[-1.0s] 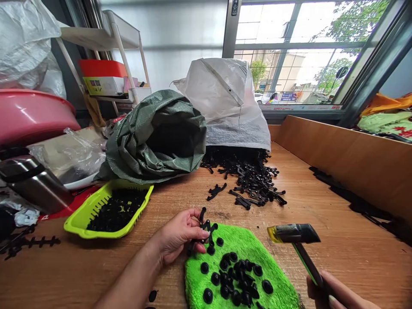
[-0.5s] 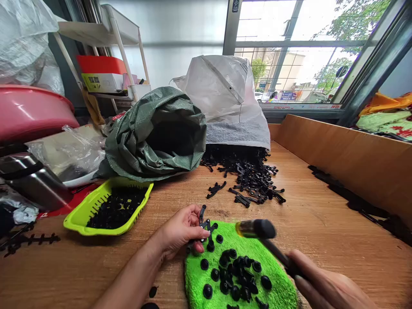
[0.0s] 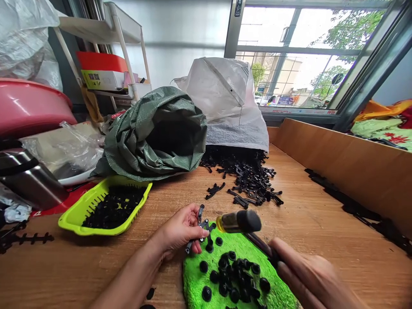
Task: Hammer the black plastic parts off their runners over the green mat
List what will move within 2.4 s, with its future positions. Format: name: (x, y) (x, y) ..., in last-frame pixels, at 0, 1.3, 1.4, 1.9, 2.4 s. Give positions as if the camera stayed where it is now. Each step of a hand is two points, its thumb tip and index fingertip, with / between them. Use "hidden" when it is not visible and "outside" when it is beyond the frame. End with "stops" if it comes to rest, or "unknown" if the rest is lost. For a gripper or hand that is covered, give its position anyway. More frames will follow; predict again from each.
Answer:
black and yellow mallet: (250, 235) (249, 239) (246, 241) (258, 236) (257, 230)
black plastic runner with parts: (203, 227) (212, 232) stops
left hand: (213, 232)/(202, 221) (222, 229)/(216, 226) (222, 231)/(218, 227) (220, 230)/(221, 228) (219, 230)/(222, 232)
right hand: (272, 266)/(260, 275) (282, 265)/(260, 257) (278, 265)/(264, 268) (290, 267)/(269, 268) (279, 259)/(261, 260)

